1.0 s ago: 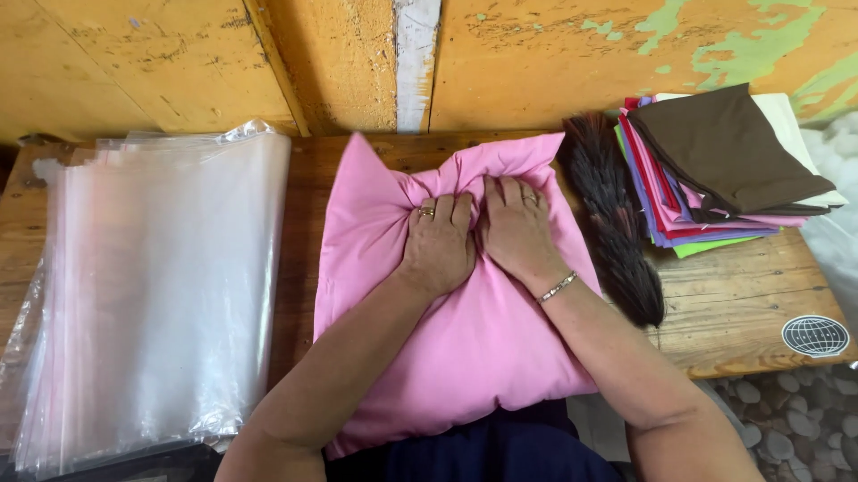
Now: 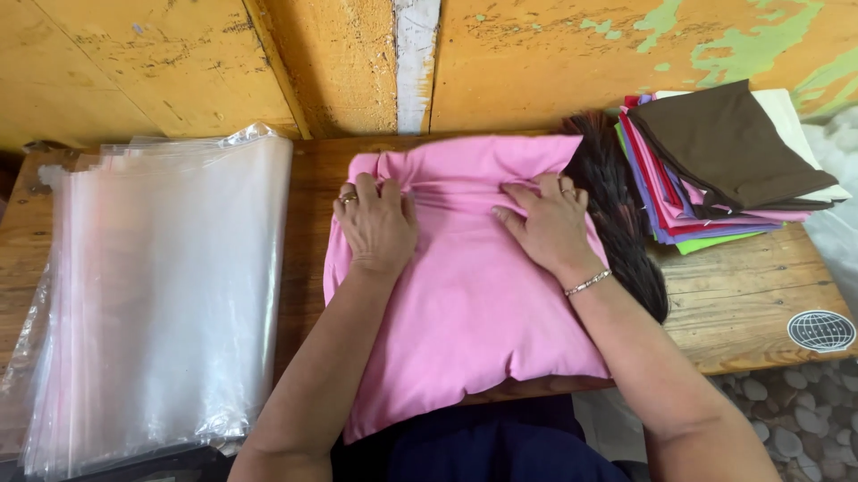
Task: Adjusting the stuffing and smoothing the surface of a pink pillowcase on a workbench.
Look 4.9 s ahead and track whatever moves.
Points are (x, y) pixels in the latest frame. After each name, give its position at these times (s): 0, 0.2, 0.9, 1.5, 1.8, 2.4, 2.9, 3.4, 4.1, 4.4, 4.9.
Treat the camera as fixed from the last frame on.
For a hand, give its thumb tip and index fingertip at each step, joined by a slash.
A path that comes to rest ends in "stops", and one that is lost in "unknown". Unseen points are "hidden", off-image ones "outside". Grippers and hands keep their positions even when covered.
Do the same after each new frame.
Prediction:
pink stuffed pillow: (466, 278) (463, 276) (464, 268) (462, 273) (470, 276) (452, 263) (466, 272) (482, 271) (477, 246) (462, 231) (474, 243)
left hand: (409, 202)/(393, 194) (417, 206)/(390, 163) (461, 233)/(450, 186) (456, 216)/(438, 171) (451, 222)/(435, 212) (438, 199)/(389, 154) (443, 207)/(417, 196) (478, 335)/(426, 246) (429, 306)/(389, 245) (484, 326)/(448, 269) (467, 293)/(437, 228)
right hand: (496, 215)/(506, 192) (489, 210)/(506, 182) (484, 214)/(501, 170) (479, 230)/(487, 193) (496, 212)/(512, 187) (479, 217)/(503, 184) (487, 224)/(506, 205) (549, 350)/(553, 252) (550, 323)/(577, 232) (492, 340)/(504, 269) (540, 288)/(551, 205)

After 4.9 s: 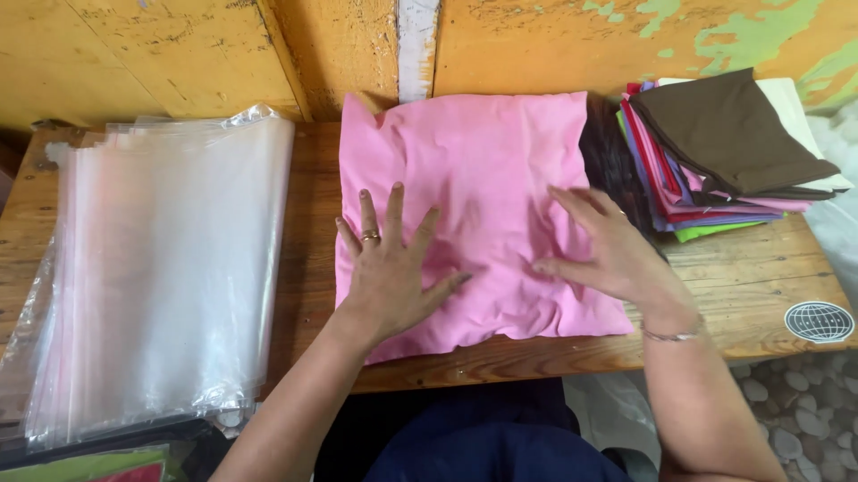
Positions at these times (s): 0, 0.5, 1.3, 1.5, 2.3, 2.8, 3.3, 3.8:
pink stuffed pillow: (472, 225) (480, 247) (479, 247) (472, 239) (484, 245) (476, 244) (479, 244) (480, 233)
left hand: (463, 274)/(435, 210) (456, 276)/(429, 250) (439, 187)/(418, 180) (459, 166)/(420, 125) (482, 196)/(453, 191) (422, 179)/(388, 125) (447, 191)/(433, 187) (493, 279)/(461, 219)
right hand: (537, 270)/(549, 188) (510, 280)/(516, 238) (490, 203)/(496, 172) (481, 186)/(510, 125) (516, 186)/(526, 159) (543, 167)/(569, 136) (505, 192)/(515, 172) (494, 287)/(511, 228)

